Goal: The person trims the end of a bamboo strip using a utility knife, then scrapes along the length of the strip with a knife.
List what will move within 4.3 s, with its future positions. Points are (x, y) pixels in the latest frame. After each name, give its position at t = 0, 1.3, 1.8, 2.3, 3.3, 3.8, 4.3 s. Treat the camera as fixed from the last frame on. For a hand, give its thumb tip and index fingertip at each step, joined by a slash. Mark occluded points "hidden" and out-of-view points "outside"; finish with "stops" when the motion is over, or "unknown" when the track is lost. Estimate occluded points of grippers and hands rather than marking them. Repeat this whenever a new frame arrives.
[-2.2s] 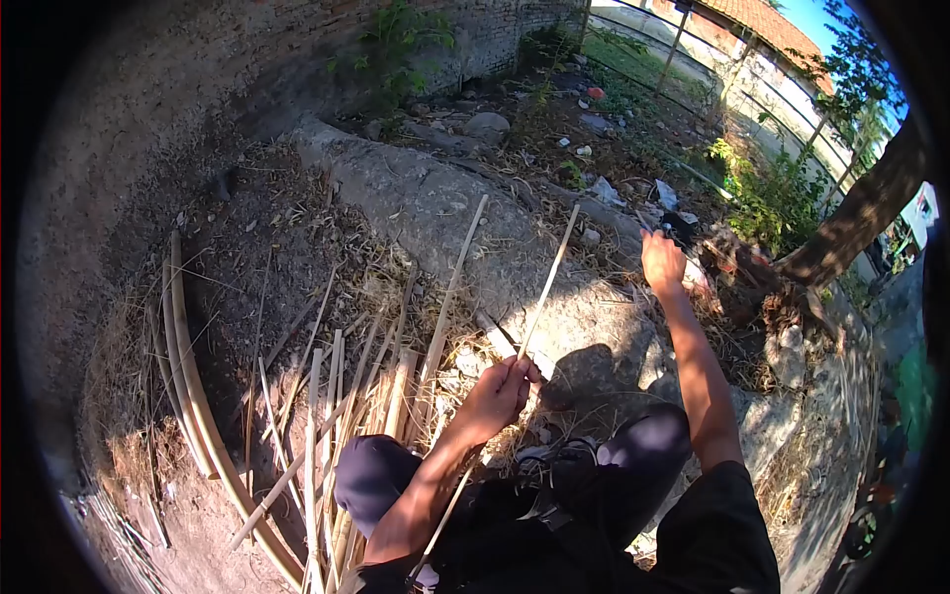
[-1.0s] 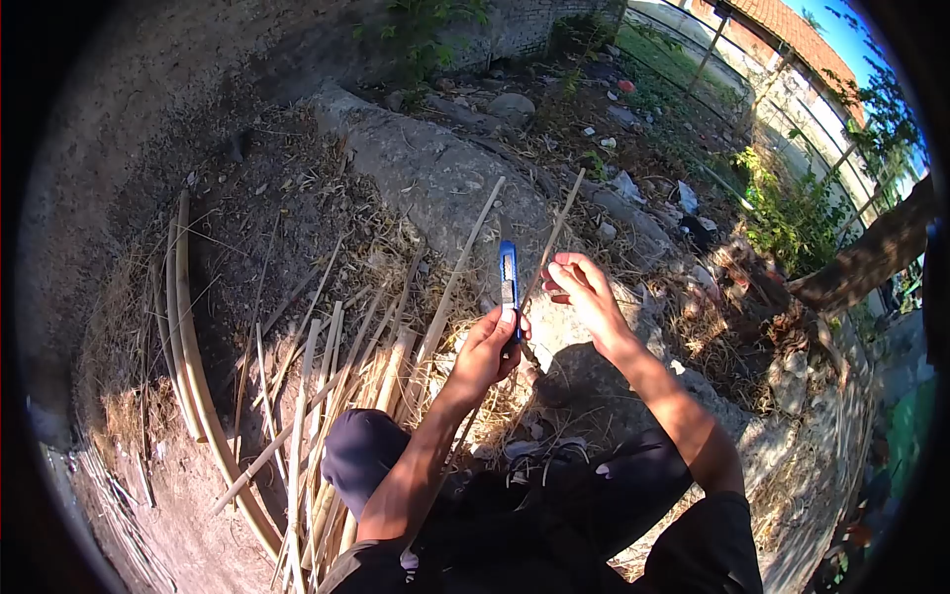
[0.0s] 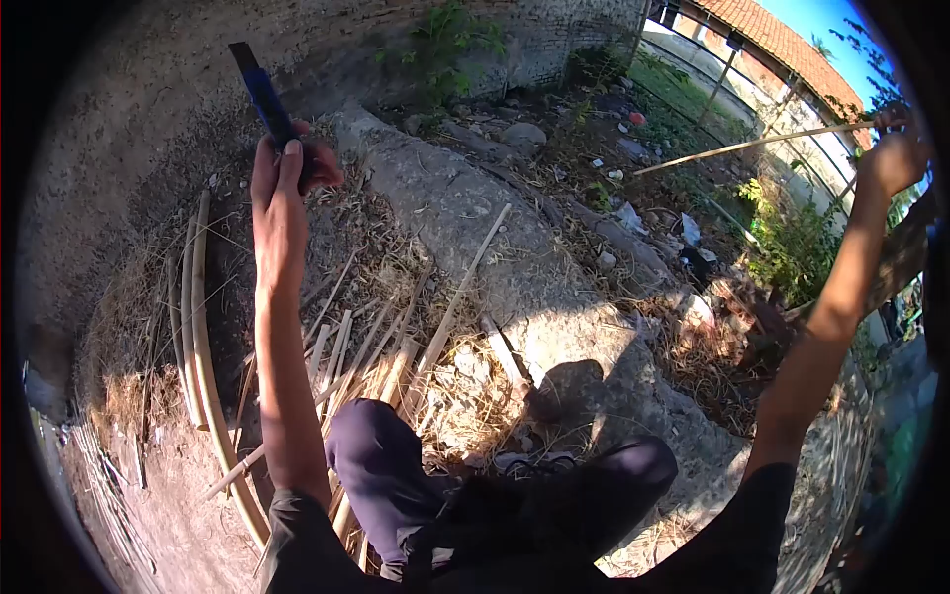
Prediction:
blue utility knife: (269, 107) (460, 240) (422, 239) (410, 237) (516, 298) stops
thin bamboo strip: (802, 134) (532, 279) (511, 285) (509, 317) (562, 295) (557, 300) (549, 305)
left hand: (291, 140)/(309, 129) (491, 266)/(470, 275) (472, 250)/(454, 256) (452, 250)/(442, 253) (520, 307)/(503, 300) (520, 299)/(502, 304) (517, 305)/(500, 296)

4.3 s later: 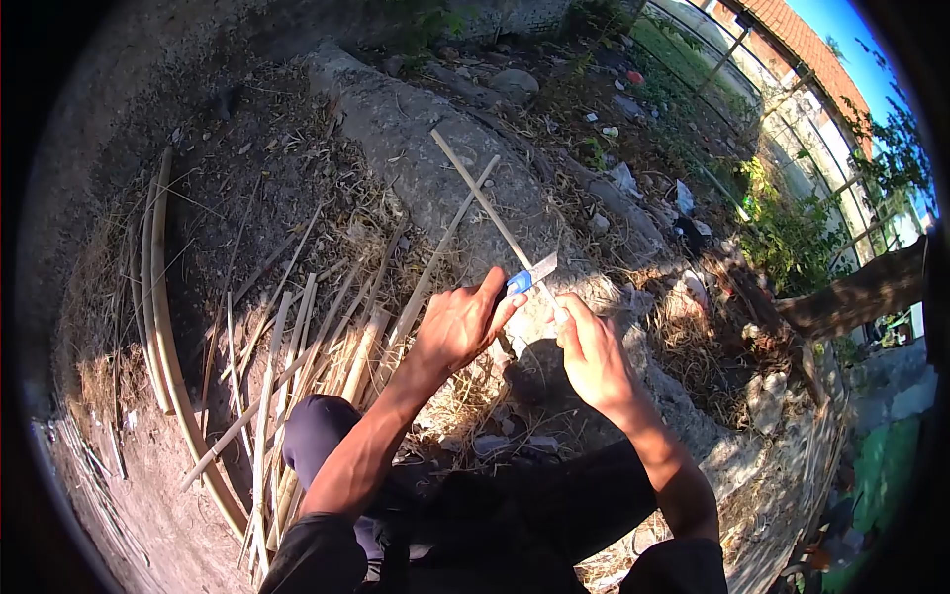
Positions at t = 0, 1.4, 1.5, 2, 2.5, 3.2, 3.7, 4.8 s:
blue utility knife: (515, 285) (511, 300) (512, 296) (504, 335) (507, 302) (500, 284) (510, 281) (520, 303)
thin bamboo strip: (558, 306) (565, 312) (567, 310) (579, 317) (585, 313) (584, 313) (575, 318) (563, 323)
left hand: (514, 300)/(493, 286) (518, 308)/(496, 308) (517, 303)/(495, 307) (501, 294)/(511, 302) (516, 299)/(527, 294) (507, 291)/(525, 284) (506, 288)/(514, 318) (528, 314)/(506, 307)
right hand: (565, 314)/(554, 308) (570, 332)/(564, 310) (572, 328)/(566, 308) (537, 337)/(556, 321) (551, 328)/(571, 315) (552, 326)/(571, 315) (571, 314)/(560, 314) (558, 326)/(551, 315)

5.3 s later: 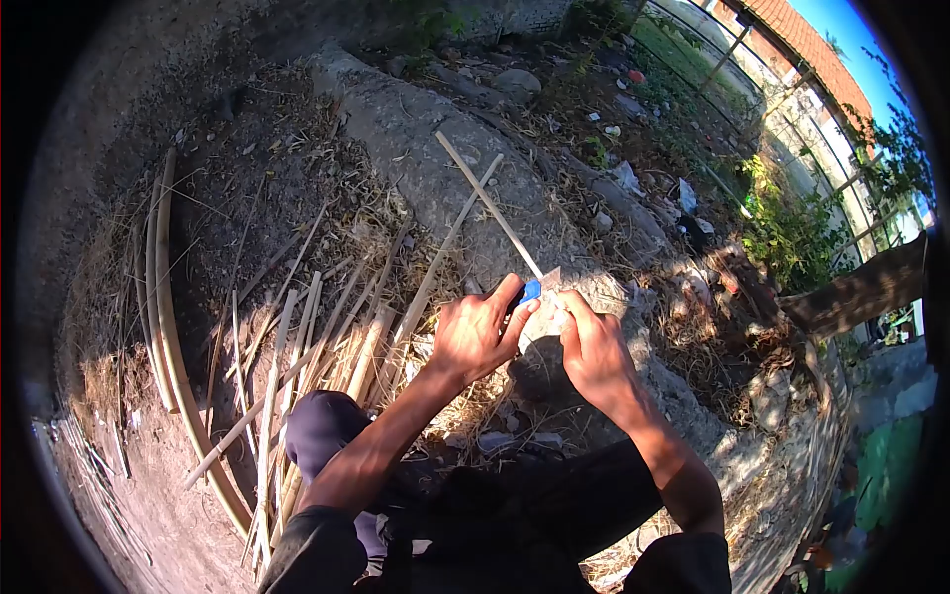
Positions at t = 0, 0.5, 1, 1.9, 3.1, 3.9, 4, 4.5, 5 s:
blue utility knife: (527, 293) (466, 238) (430, 229) (416, 235) (521, 283) (520, 270) (521, 267) (491, 242) (492, 265)
thin bamboo strip: (567, 312) (556, 327) (566, 329) (533, 327) (578, 324) (579, 320) (580, 319) (582, 335) (588, 343)
left hand: (532, 304)/(511, 300) (474, 242)/(457, 251) (441, 230)/(426, 242) (455, 234)/(460, 250) (520, 294)/(500, 293) (521, 281)/(494, 280) (522, 279)/(494, 280) (489, 247)/(469, 262) (491, 274)/(465, 288)
right hand: (565, 317)/(555, 301) (553, 329)/(546, 328) (576, 336)/(560, 335) (521, 315)/(496, 313) (563, 300)/(555, 297) (557, 292)/(552, 288) (558, 289)/(552, 286) (557, 304)/(549, 307) (573, 319)/(562, 310)

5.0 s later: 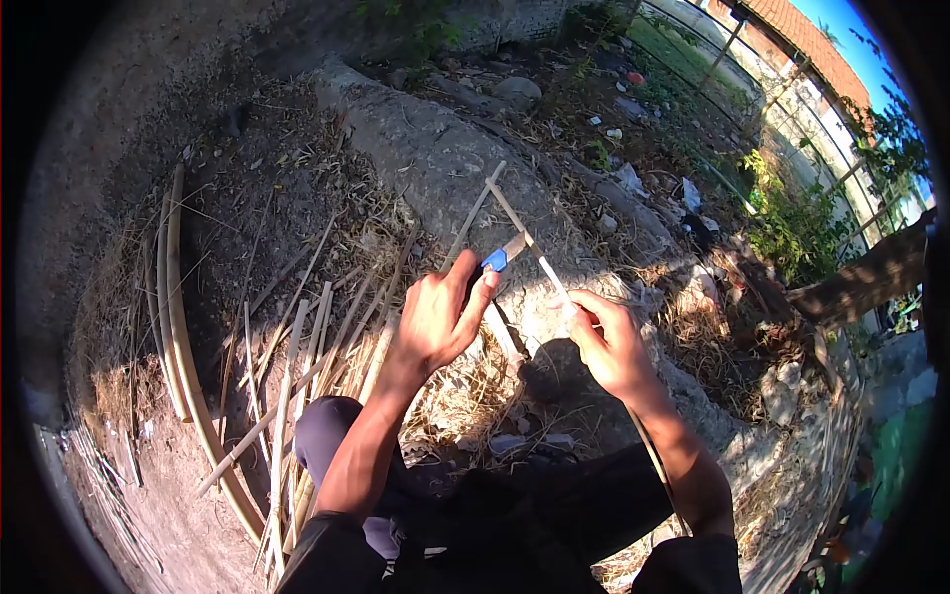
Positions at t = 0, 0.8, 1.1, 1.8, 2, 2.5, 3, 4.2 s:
blue utility knife: (493, 263) (523, 287) (525, 288) (514, 275) (442, 225) (516, 281) (521, 289) (510, 274)
thin bamboo strip: (589, 336) (582, 332) (581, 328) (582, 331) (576, 354) (589, 335) (582, 334) (576, 329)
left hand: (492, 272)/(468, 287) (524, 300)/(502, 301) (527, 301)/(503, 308) (519, 287)/(494, 294) (444, 231)/(439, 257) (519, 293)/(494, 305) (524, 301)/(500, 309) (514, 285)/(492, 287)
right hand: (573, 313)/(563, 305) (567, 305)/(545, 293) (567, 302)/(542, 301) (564, 306)/(542, 302) (556, 328)/(536, 328) (572, 312)/(553, 293) (570, 309)/(544, 298) (565, 306)/(548, 321)

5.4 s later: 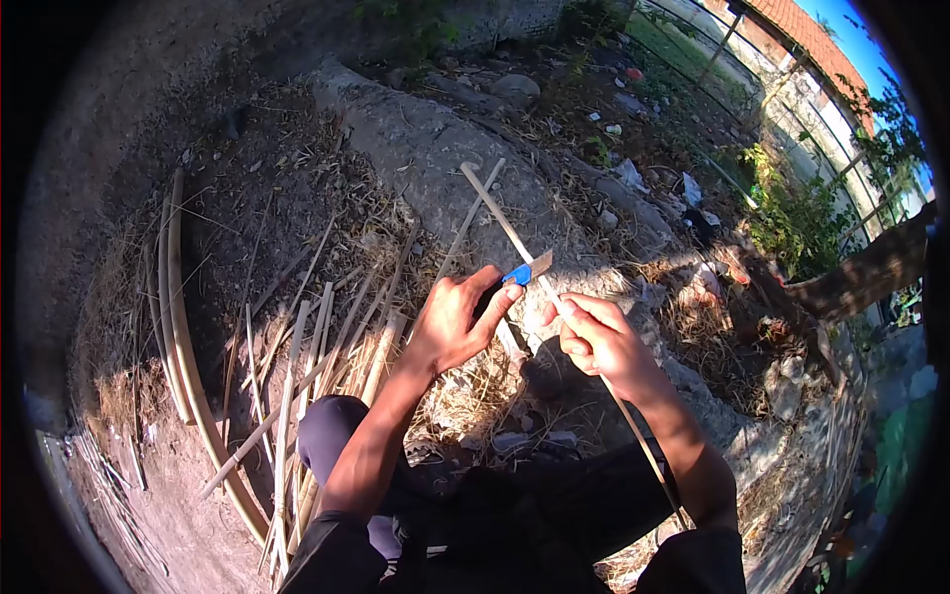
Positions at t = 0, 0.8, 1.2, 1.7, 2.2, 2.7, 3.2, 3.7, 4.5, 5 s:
blue utility knife: (514, 278) (518, 283) (523, 285) (418, 210) (514, 282) (510, 270) (492, 252) (509, 274) (509, 277) (504, 270)
thin bamboo strip: (576, 331) (575, 327) (578, 328) (565, 350) (576, 339) (559, 343) (547, 336) (566, 324) stops
left hand: (517, 289)/(494, 297) (521, 293)/(501, 297) (526, 294)/(507, 293) (423, 215)/(416, 240) (516, 291)/(491, 305) (506, 276)/(515, 273) (489, 258)/(506, 266) (510, 287)/(491, 292) (511, 289)/(489, 296) (507, 281)/(485, 286)
right hand: (565, 303)/(547, 324) (564, 304)/(545, 315) (563, 298)/(547, 316) (554, 332)/(540, 352) (561, 311)/(542, 323) (549, 323)/(533, 322) (531, 337)/(532, 323) (559, 316)/(549, 303) (557, 314)/(548, 299) (555, 310)/(546, 296)

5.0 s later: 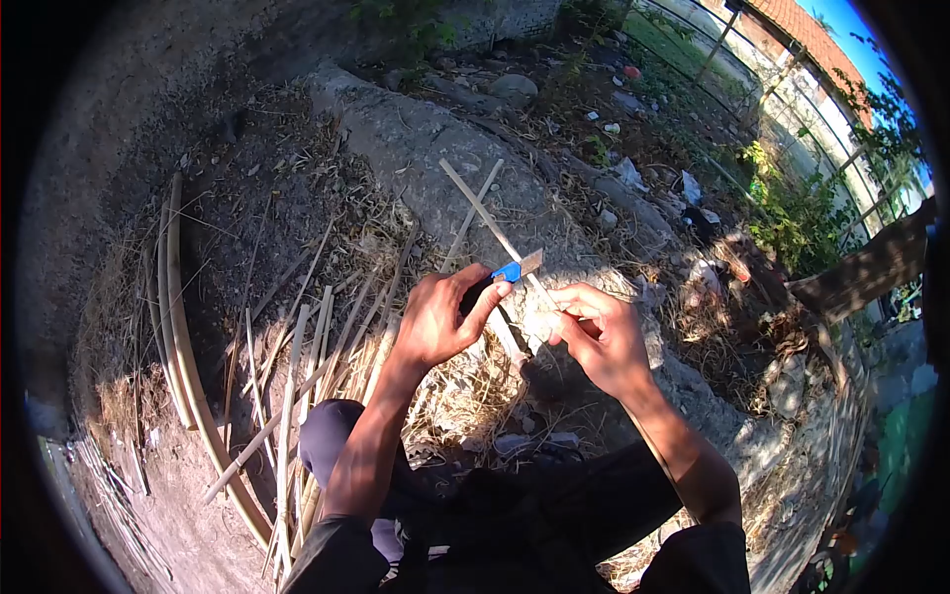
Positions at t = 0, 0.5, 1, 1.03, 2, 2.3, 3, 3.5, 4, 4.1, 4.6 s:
blue utility knife: (503, 275) (506, 280) (489, 263) (489, 263) (504, 277) (495, 273) (447, 237) (484, 267) (505, 287) (505, 283) (487, 261)
left hand: (507, 286)/(484, 290) (510, 289)/(489, 294) (495, 278)/(475, 281) (495, 277)/(474, 281) (503, 285)/(480, 293) (496, 284)/(475, 295) (450, 245)/(439, 257) (486, 277)/(468, 288) (508, 297)/(490, 296) (508, 293)/(490, 293) (489, 275)/(470, 277)
right hand: (555, 314)/(546, 300) (555, 313)/(545, 305) (555, 318)/(546, 307) (556, 318)/(547, 307) (560, 319)/(552, 307) (561, 324)/(552, 314) (552, 332)/(544, 325) (550, 323)/(541, 314) (555, 319)/(548, 306) stops

